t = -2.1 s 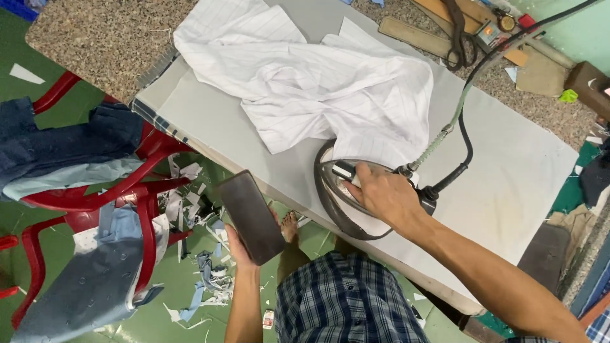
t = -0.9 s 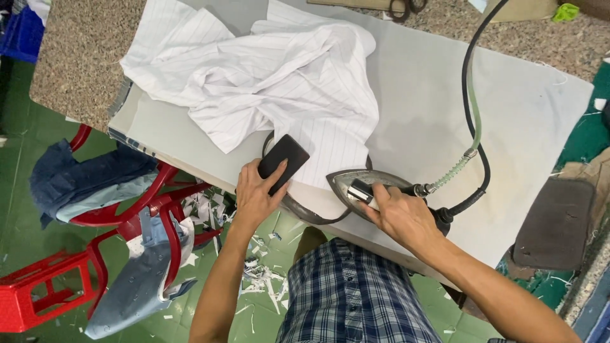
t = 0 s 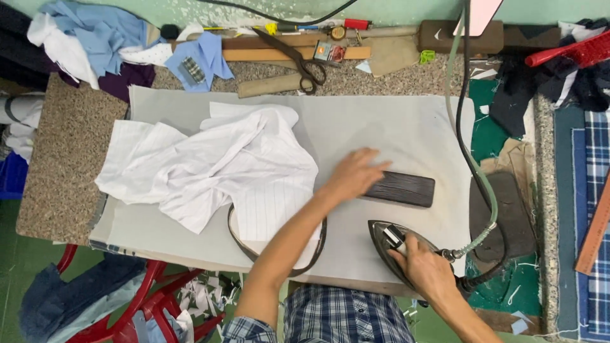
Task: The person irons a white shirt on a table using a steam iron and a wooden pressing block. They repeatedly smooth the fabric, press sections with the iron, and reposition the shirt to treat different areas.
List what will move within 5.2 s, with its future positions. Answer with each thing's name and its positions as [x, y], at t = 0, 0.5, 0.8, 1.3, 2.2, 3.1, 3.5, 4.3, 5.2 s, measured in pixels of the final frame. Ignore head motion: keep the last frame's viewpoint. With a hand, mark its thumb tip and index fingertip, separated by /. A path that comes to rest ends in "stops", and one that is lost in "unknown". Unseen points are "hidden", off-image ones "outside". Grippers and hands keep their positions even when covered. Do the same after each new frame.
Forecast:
steam iron: [412, 254] [402, 202] stops
dark wooden pressing block: [398, 188] [410, 150] stops
white striped shirt: [219, 167] [231, 168] [144, 127] [156, 176] [153, 177] [260, 200] [66, 184] [200, 150] [194, 152]
oval pressing pad with dark rim: [276, 236] [276, 236] [280, 225] [322, 144] [327, 123] [327, 123] [327, 123] [327, 123] [331, 108]
left hand: [377, 176]/[385, 162] [269, 120]/[275, 113] [67, 43]/[50, 29] [148, 208]/[149, 187] outside/[8, 105] [140, 207]/[151, 200] outside [118, 180]/[109, 169] [273, 255]/[280, 245]
right hand: [390, 252]/[410, 242] [333, 229]/[352, 219] [307, 237]/[321, 243] [347, 161]/[357, 166] [269, 194]/[272, 174] [249, 231]/[245, 228] [182, 189]/[203, 175] [301, 225]/[294, 215] [331, 125]/[340, 130]

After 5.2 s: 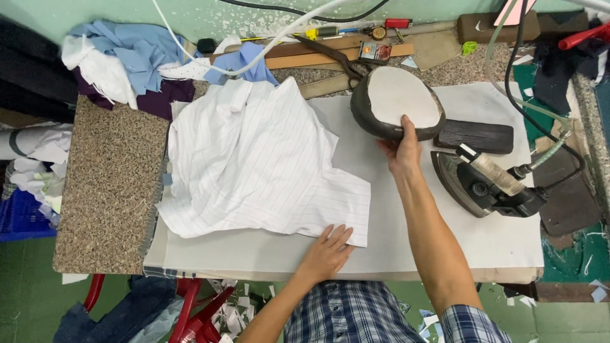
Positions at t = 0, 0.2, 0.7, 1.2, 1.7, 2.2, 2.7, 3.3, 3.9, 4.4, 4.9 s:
steam iron: [484, 184] [484, 184] [484, 184] [484, 184] [484, 184] [484, 184] [478, 192] [459, 208] [397, 190] [371, 172] [381, 178]
dark wooden pressing block: [473, 136] [473, 136] [473, 136] [473, 136] [473, 136] [473, 136] [473, 136] [473, 136] [473, 136] [473, 136] [462, 131]
oval pressing pad with dark rim: [397, 103] [410, 138] [366, 214] [355, 205] stops
left hand: [347, 257]/[353, 246] [343, 237]/[345, 230] [345, 234]/[345, 226] [322, 251]/[323, 240] [260, 218]/[266, 210] [357, 253]/[354, 221] [362, 197]/[359, 172] [351, 265]/[353, 234] [336, 201]/[337, 172] [353, 121]/[357, 102] [409, 148]/[433, 135]
right hand: [405, 118]/[405, 123] [426, 149]/[428, 164] [381, 234]/[376, 234] [375, 233]/[376, 220] [358, 193]/[360, 175] [358, 187]/[362, 166] [466, 171]/[485, 172] [470, 247]/[474, 214] [387, 188]/[412, 184] [355, 161]/[371, 175] [357, 166]/[371, 174]

